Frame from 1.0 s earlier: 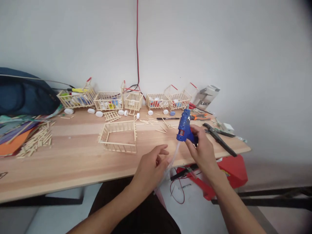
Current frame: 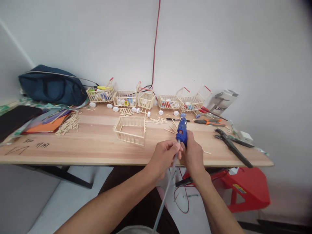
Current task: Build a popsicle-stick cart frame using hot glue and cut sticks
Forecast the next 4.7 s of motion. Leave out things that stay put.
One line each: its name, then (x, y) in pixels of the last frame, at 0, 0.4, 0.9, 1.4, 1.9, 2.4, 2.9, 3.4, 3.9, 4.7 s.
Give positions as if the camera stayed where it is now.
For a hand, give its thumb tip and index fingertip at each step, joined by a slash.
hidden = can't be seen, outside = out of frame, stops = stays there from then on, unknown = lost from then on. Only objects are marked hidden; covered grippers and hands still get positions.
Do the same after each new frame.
blue hot glue gun with glue stick: (182, 130) (183, 130) (177, 132) (174, 139) (169, 138) stops
unfinished wooden stick cart frame: (131, 130) (131, 130) (131, 130) (131, 130) (136, 133) stops
left hand: (183, 143)/(182, 151) (176, 167)/(180, 166) (138, 124)/(142, 122) (145, 131)/(150, 131) (148, 128)/(150, 130) stops
right hand: (181, 141)/(180, 135) (177, 135)/(175, 138) (176, 135)/(169, 140) (175, 142)/(167, 151) (168, 142)/(165, 152) (166, 143)/(164, 152) (165, 142)/(166, 153) (166, 142)/(167, 153) (166, 141)/(165, 151) (165, 142)/(164, 148)

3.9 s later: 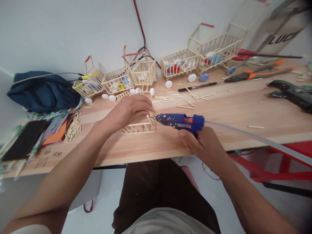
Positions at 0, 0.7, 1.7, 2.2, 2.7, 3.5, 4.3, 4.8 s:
blue hot glue gun with glue stick: (182, 122) (182, 123) (182, 123) (182, 123) (181, 126) (182, 125) (183, 116) (185, 116)
unfinished wooden stick cart frame: (139, 123) (139, 123) (138, 124) (137, 124) (138, 123) (137, 124) (129, 127) (118, 130)
left hand: (153, 114)/(155, 113) (153, 113)/(155, 113) (153, 115)/(155, 113) (152, 115)/(154, 114) (153, 113)/(154, 113) (152, 113)/(154, 113) (145, 110)/(150, 114) (133, 98)/(139, 99)

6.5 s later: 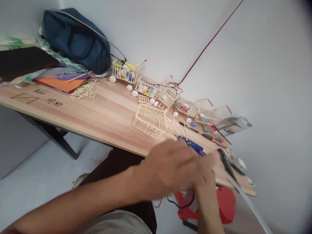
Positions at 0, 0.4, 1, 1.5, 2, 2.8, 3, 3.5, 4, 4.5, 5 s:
blue hot glue gun with glue stick: (193, 146) (194, 146) (192, 146) (190, 147) (188, 145) (190, 148) (189, 148) stops
left hand: (202, 165)/(214, 156) (166, 116)/(175, 118) (163, 118)/(170, 125) (166, 121)/(166, 125) (166, 121)/(166, 125) (165, 120)/(167, 125) (165, 120)/(168, 124) stops
right hand: (194, 155)/(187, 170) (190, 152)/(185, 164) (186, 149)/(181, 161) (184, 149)/(180, 163) (181, 147)/(178, 161) (180, 150)/(180, 165) unknown

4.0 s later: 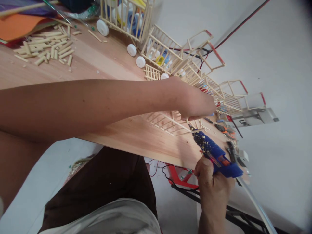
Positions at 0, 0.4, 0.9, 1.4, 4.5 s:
blue hot glue gun with glue stick: (216, 155) (215, 154) (214, 154) hidden (224, 166)
unfinished wooden stick cart frame: (168, 120) (168, 120) (169, 120) (169, 120) (167, 113)
left hand: (186, 111)/(191, 115) (185, 112)/(189, 117) (186, 113)/(191, 118) (186, 114)/(191, 118) (248, 211)/(247, 230)

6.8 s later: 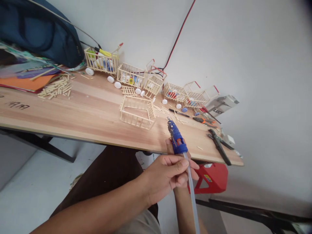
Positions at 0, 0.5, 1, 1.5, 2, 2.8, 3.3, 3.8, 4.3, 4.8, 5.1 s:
blue hot glue gun with glue stick: (176, 137) (172, 137) (176, 132) (177, 129) (175, 130) (177, 130) (175, 126) (174, 123) (173, 117) (173, 112) (174, 109)
unfinished wooden stick cart frame: (137, 112) (137, 112) (137, 112) (137, 112) (137, 112) (138, 113) (138, 109) (136, 104) (137, 100) (138, 97) (138, 96)
left hand: (193, 160)/(200, 170) (193, 157)/(189, 166) (188, 173)/(190, 172) (161, 165)/(166, 165) (149, 100)/(157, 100) (153, 110)/(152, 114) (153, 108)/(155, 111) (153, 104)/(152, 106) (154, 99)/(154, 102) (154, 95)/(154, 99) (154, 95)/(155, 97)

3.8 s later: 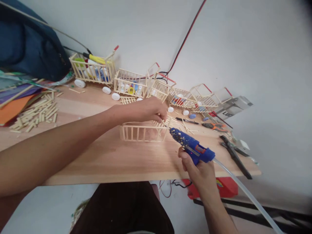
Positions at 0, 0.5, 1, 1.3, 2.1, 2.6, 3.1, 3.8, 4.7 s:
blue hot glue gun with glue stick: (192, 146) (191, 139) (192, 134) (192, 131) (191, 128) (192, 128) (191, 129) (196, 128) (191, 137)
unfinished wooden stick cart frame: (144, 127) (144, 122) (146, 119) (146, 118) (145, 116) stops
left hand: (163, 122)/(162, 125) (164, 116)/(163, 119) (165, 112)/(164, 115) (164, 111)/(164, 113) (164, 110)/(163, 111) (165, 110)/(163, 111) (165, 109)/(164, 111) (163, 110)/(162, 111) (164, 108)/(163, 108)
right hand: (181, 152)/(180, 153) (183, 143)/(179, 147) unknown

